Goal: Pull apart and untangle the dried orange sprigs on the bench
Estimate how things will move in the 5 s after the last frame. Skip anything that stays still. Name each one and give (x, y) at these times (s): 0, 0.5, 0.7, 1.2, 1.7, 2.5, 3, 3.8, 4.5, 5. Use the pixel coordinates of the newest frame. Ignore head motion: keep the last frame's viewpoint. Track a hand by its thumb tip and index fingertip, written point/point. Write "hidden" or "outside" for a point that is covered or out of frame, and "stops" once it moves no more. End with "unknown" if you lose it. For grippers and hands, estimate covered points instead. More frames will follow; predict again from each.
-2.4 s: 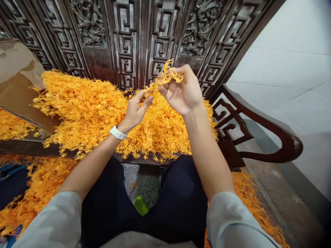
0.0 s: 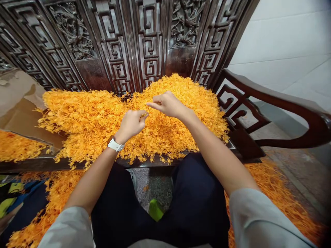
branching orange sprig: (143, 116) (132, 105) (136, 94) (143, 100) (160, 125) (131, 96) (139, 98) (126, 92) (131, 90) (103, 90)
left hand: (148, 115)/(147, 122) (141, 102)/(142, 108) (138, 98)/(139, 104) (152, 101)/(150, 115) (165, 112)/(160, 129) (136, 94)/(143, 97) (144, 102)/(142, 105) (128, 94)/(131, 96) (126, 92)/(126, 98) (106, 89)/(108, 95)

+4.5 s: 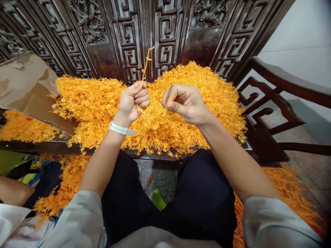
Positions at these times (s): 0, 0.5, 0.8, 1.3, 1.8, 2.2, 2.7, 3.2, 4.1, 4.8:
branching orange sprig: (144, 77) (115, 77) (135, 76) (165, 106) (143, 90) (166, 103) (138, 78) (149, 89) (143, 89) (157, 87)
left hand: (138, 80)/(139, 86) (117, 75)/(120, 82) (140, 76)/(143, 82) (173, 107)/(165, 116) (161, 91)/(157, 95) (176, 104)/(170, 105) (156, 107)/(150, 104) (164, 105)/(158, 108) (151, 91)/(154, 92) (162, 94)/(158, 95)
right hand: (177, 105)/(180, 107) (175, 85)/(172, 83) (154, 106)/(159, 107) (191, 73)/(185, 92) (187, 77)/(177, 81) (185, 77)/(173, 94) (218, 63)/(204, 88) unknown

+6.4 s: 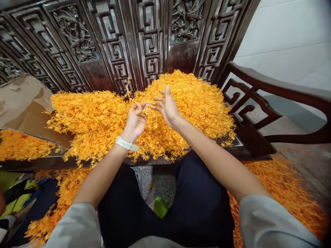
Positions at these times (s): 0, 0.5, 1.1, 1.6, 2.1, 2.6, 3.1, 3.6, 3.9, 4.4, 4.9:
branching orange sprig: (134, 101) (160, 111) (137, 93) (130, 97) (119, 95) (96, 90) (124, 94) (99, 94) (123, 95) (129, 90) (121, 96)
left hand: (142, 104)/(138, 105) (158, 112)/(154, 113) (145, 116)/(139, 110) (141, 103)/(137, 105) (123, 105)/(113, 102) (112, 103)/(101, 101) (132, 107)/(126, 102) (115, 105)/(107, 102) (133, 97)/(128, 100) (134, 105)/(127, 103) (123, 96)/(118, 99)
right hand: (170, 83)/(156, 89) (183, 80)/(165, 92) (209, 72)/(193, 90) (178, 81)/(167, 93) (171, 83)/(171, 93) unknown

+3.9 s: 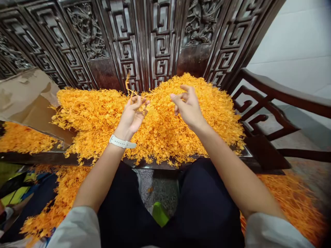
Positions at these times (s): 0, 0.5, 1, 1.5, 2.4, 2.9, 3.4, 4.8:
branching orange sprig: (133, 94) (139, 89) (131, 95) (137, 96) (136, 94) (137, 97) (142, 97) (136, 90)
left hand: (143, 97)/(138, 99) (143, 106)/(136, 103) (132, 96)/(127, 98) (139, 103)/(134, 104) (136, 103)/(130, 103) (143, 101)/(138, 102) (147, 103)/(145, 105) (131, 94)/(128, 96)
right hand: (170, 94)/(175, 91) (147, 125)/(147, 133) unknown

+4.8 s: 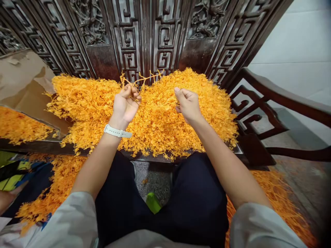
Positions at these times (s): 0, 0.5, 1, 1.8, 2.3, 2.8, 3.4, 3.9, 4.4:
branching orange sprig: (137, 81) (132, 68) (157, 100) (166, 127) (161, 104) (161, 100) (151, 104) (155, 99) (257, 86)
left hand: (131, 85)/(128, 87) (149, 78)/(146, 79) (162, 98)/(161, 103) (176, 124)/(167, 133) (166, 102)/(165, 106) (161, 100)/(160, 98) (155, 111)/(152, 100) (155, 97)/(153, 96) (141, 84)/(146, 92)
right hand: (177, 84)/(185, 100) (158, 103)/(173, 110) (163, 98)/(172, 107) (214, 68)/(207, 92) (205, 79)/(199, 85) (164, 95)/(167, 104) (216, 72)/(205, 89) (179, 91)/(177, 98) (193, 112)/(183, 106)

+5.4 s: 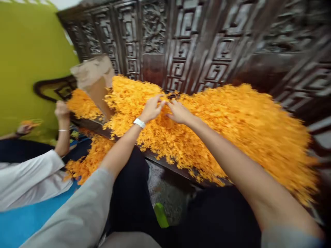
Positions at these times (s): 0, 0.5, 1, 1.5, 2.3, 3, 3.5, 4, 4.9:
tufted orange sprig: hidden hidden hidden hidden hidden hidden (167, 106) (178, 102) (235, 70)
left hand: (164, 103)/(165, 96) (161, 115)/(163, 101) (163, 111)/(163, 103) (159, 108)/(156, 99) (152, 112)/(144, 95) (171, 108)/(169, 100) (166, 102)/(165, 104) (171, 103)/(166, 98) (179, 88)/(182, 92)
right hand: (166, 114)/(166, 104) (164, 115)/(165, 116) (165, 118)/(166, 116) (174, 108)/(178, 111) (183, 84)/(189, 90) (170, 112)/(177, 113) (161, 110)/(171, 113) (186, 101)/(187, 105) (236, 64)/(236, 77)

